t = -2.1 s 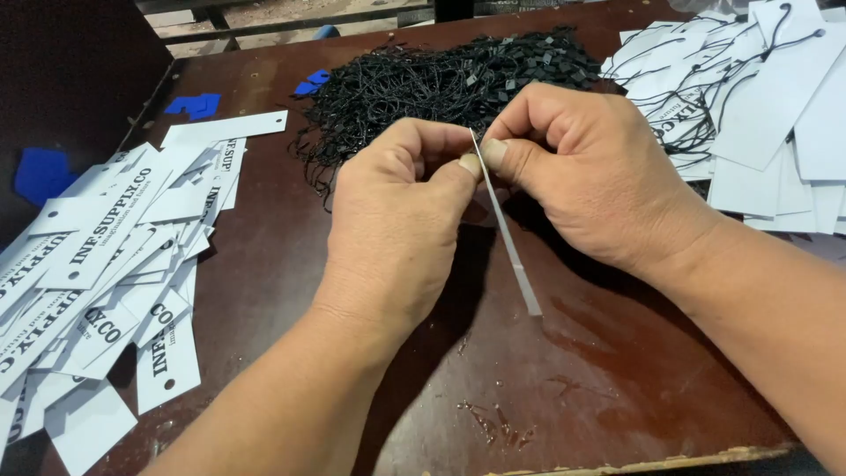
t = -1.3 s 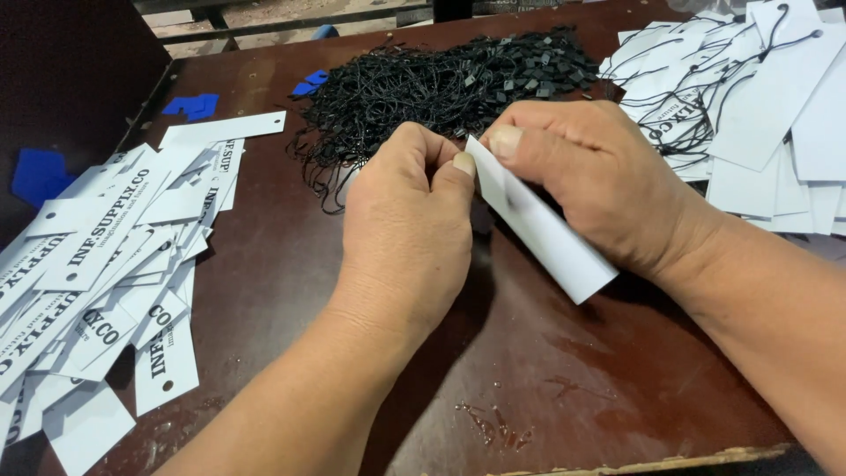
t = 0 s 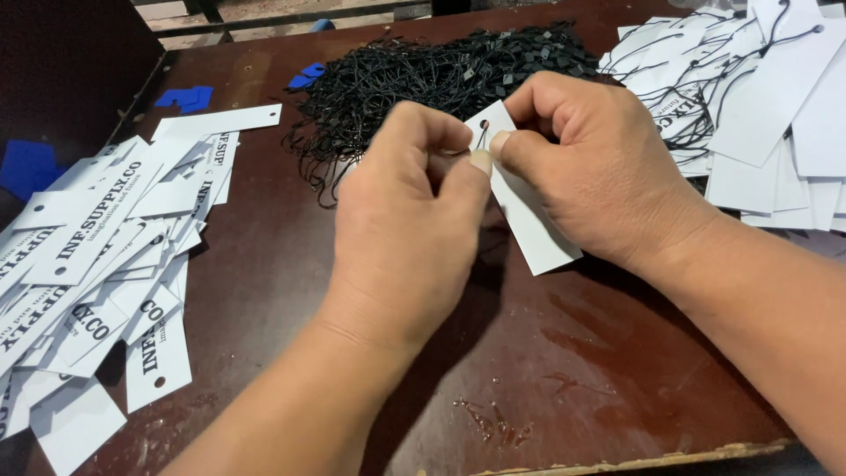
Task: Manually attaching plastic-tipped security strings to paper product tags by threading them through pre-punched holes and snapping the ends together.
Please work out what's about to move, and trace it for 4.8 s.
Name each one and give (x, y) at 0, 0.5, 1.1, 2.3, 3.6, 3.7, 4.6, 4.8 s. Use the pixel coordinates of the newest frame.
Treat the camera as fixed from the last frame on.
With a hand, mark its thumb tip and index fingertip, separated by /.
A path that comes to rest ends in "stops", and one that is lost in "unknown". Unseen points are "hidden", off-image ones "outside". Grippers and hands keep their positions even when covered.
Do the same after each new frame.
white paper product tag: (524, 192) (531, 172) (515, 201) (594, 104) (771, 90) stops
black plastic-tipped string: (481, 140) (490, 126) (459, 148) (586, 43) (710, 45) stops
black plastic-tipped string: hidden hidden hidden hidden (459, 146) (459, 145) (469, 159) (489, 138)
left hand: (477, 159)/(470, 155) (449, 188)/(440, 203) (449, 156)/(452, 161) (433, 164)/(455, 162) (427, 161)/(431, 165) (426, 162)/(430, 166) (471, 187)/(468, 166) (452, 164)/(457, 158)
right hand: (502, 139)/(508, 154) (519, 120)/(522, 134) (491, 146)/(491, 158) (607, 51)/(604, 53) (502, 142)/(511, 148) (502, 143)/(517, 152) (487, 144)/(481, 151) (599, 60)/(601, 39)

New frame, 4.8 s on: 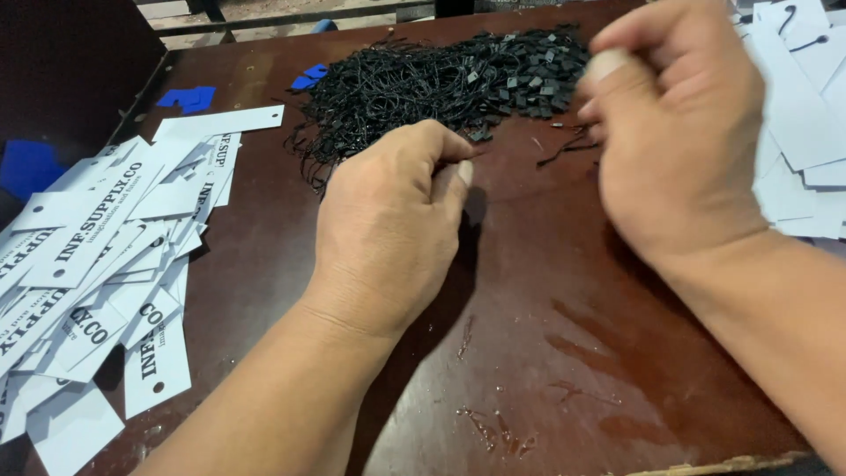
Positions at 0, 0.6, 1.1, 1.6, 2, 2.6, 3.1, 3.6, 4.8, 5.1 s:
white paper product tag: (100, 213) (100, 213) (100, 213) (100, 213) (100, 213) (100, 213) (100, 213) (118, 225) (101, 216) (186, 180)
black plastic-tipped string: (496, 143) (481, 185) (494, 157) (514, 148) (465, 167) (470, 188) (480, 180) stops
left hand: (458, 168)/(463, 162) (468, 169)/(451, 154) (453, 172)/(460, 169) (440, 159)/(449, 172) (466, 181)/(471, 132) (460, 167)/(463, 126) (423, 137)/(430, 132) (137, 204)/(90, 216) (140, 178)/(89, 188) (203, 146)/(198, 124)
right hand: (608, 65)/(611, 44) (497, 190)/(457, 147) (511, 144)/(504, 158) (542, 131)/(535, 151) (480, 168)/(474, 165) (475, 187)/(469, 185) (482, 171)/(488, 180) (491, 168)/(490, 183) stops

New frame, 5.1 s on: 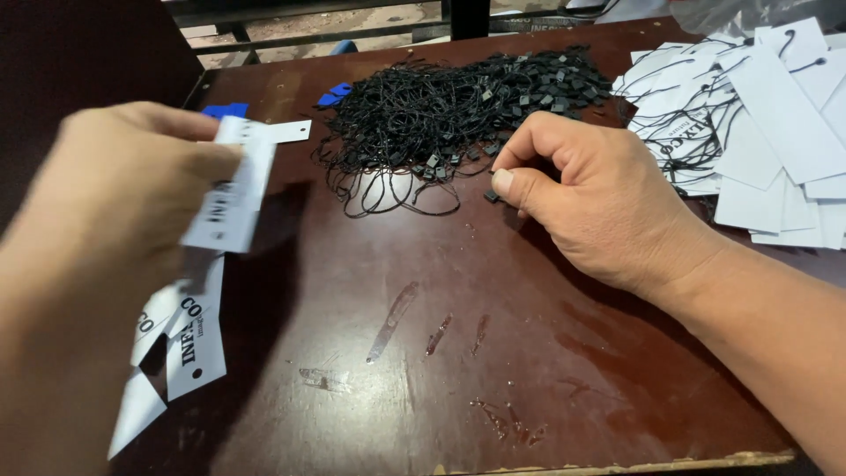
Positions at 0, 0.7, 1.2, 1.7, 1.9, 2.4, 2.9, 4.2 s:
white paper product tag: (231, 185) (481, 199) (489, 200) (478, 214) (492, 208) (512, 216) (554, 228) (560, 175)
black plastic-tipped string: (492, 188) (518, 172) (524, 177) (530, 181) (522, 191) (521, 194) hidden (532, 159)
left hand: (241, 156)/(237, 136) (451, 174)/(415, 139) (459, 192)/(425, 190) (472, 210)/(475, 189) (481, 203)/(501, 163) (496, 148)/(510, 170) (490, 159)/(489, 181) (465, 158)/(453, 157)
right hand: (503, 178)/(503, 191) (534, 140)/(536, 153) (542, 133)/(542, 144) (555, 124)/(557, 137) (522, 151)/(527, 161) (519, 153)/(521, 169) (526, 162)/(507, 188) (555, 133)/(548, 137)

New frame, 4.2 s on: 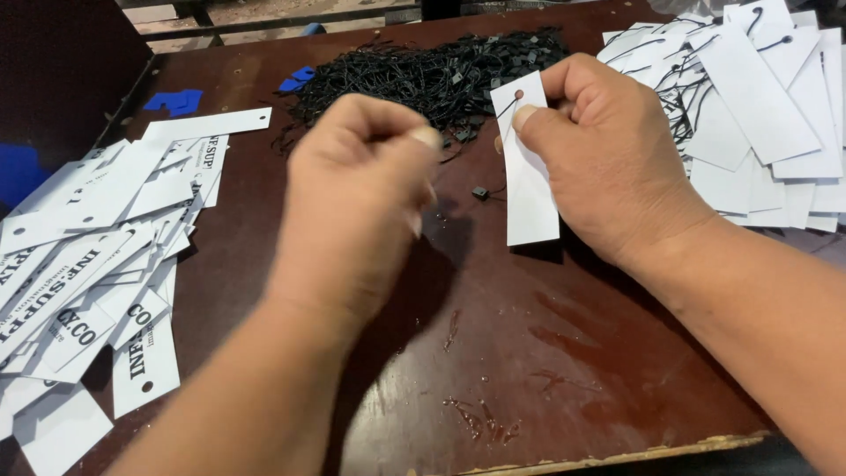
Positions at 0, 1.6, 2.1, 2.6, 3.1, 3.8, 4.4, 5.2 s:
white paper product tag: (527, 161) (730, 102) (706, 149) stops
black plastic-tipped string: (501, 145) hidden (683, 110) stops
black plastic-tipped string: hidden (416, 182) (418, 187) (453, 164) (457, 170) (477, 142) (462, 170) (492, 126)
left hand: (429, 146)/(416, 145) (381, 128)/(389, 122) (383, 145)/(394, 127) (397, 159)/(414, 149) (403, 157)/(422, 153) (445, 170)/(457, 165) (443, 171)/(453, 177) (421, 173)/(442, 177)
right hand: (524, 117)/(516, 122) (763, 40)/(749, 34) (471, 168)/(455, 139) (498, 151)/(490, 142) (503, 155)/(502, 165) (512, 117)/(516, 111) (466, 180)/(471, 174) (600, 72)/(585, 89)

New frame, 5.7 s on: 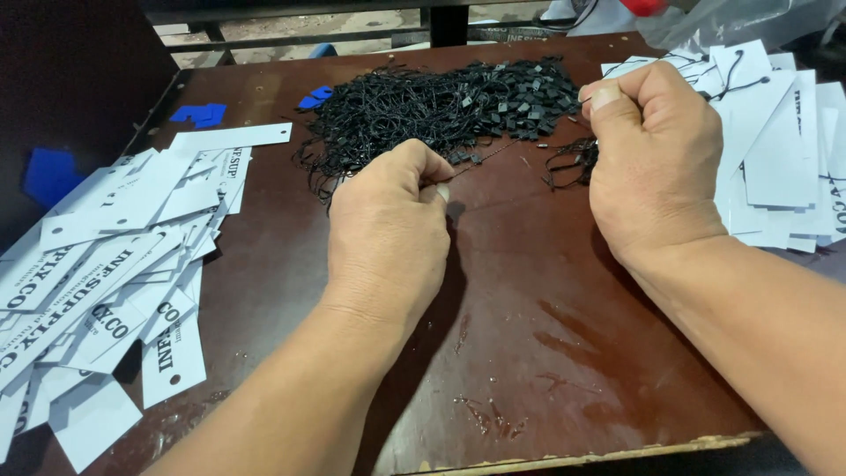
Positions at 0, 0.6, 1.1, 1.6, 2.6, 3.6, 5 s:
white paper product tag: (143, 192) (143, 192) (143, 192) (143, 192) (143, 192) (160, 178) (463, 154)
black plastic-tipped string: (505, 145) (483, 189) (468, 198) (470, 199) (474, 203) (516, 185) (511, 186)
left hand: (429, 197)/(455, 189) (450, 175)/(444, 198) (472, 170)/(454, 157) (455, 189)/(470, 182) (461, 191)/(477, 181) (218, 183)/(168, 176) (433, 158)/(458, 142)
right hand: (606, 96)/(593, 115) (581, 116)/(573, 79) (458, 212)/(449, 185) (480, 185)/(482, 198) (470, 195)/(473, 202) (516, 159)/(514, 173) (510, 156)/(511, 175)

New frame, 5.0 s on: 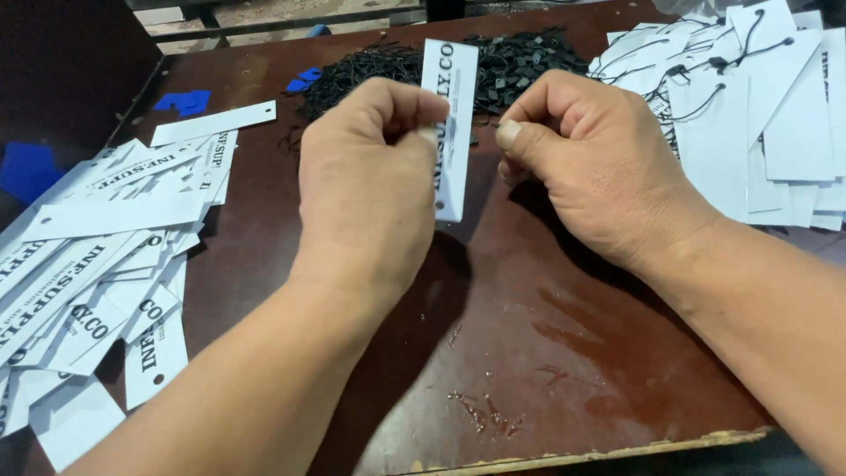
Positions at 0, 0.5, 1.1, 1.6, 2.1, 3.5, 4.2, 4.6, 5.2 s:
white paper product tag: (449, 130) (425, 118) (466, 108) (411, 52) (484, 193) (467, 211) (458, 213) stops
black plastic-tipped string: (506, 165) (492, 170) (516, 156) (513, 159) (520, 173) (497, 176) (496, 169) (496, 179) (497, 181)
left hand: (421, 137)/(448, 119) (441, 147)/(422, 123) (435, 117)/(432, 137) (359, 95)/(391, 62) (472, 161)/(494, 115) (485, 147)/(499, 137) (472, 151)/(498, 142) (473, 145)/(494, 146) (474, 143)/(492, 152)
right hand: (504, 132)/(505, 153) (488, 144)/(495, 153) (532, 99)/(541, 113) (514, 112)/(526, 128) (493, 129)/(512, 146) (489, 143)/(498, 164) (492, 144)/(499, 168) (483, 151)/(495, 173) (480, 152)/(491, 174)

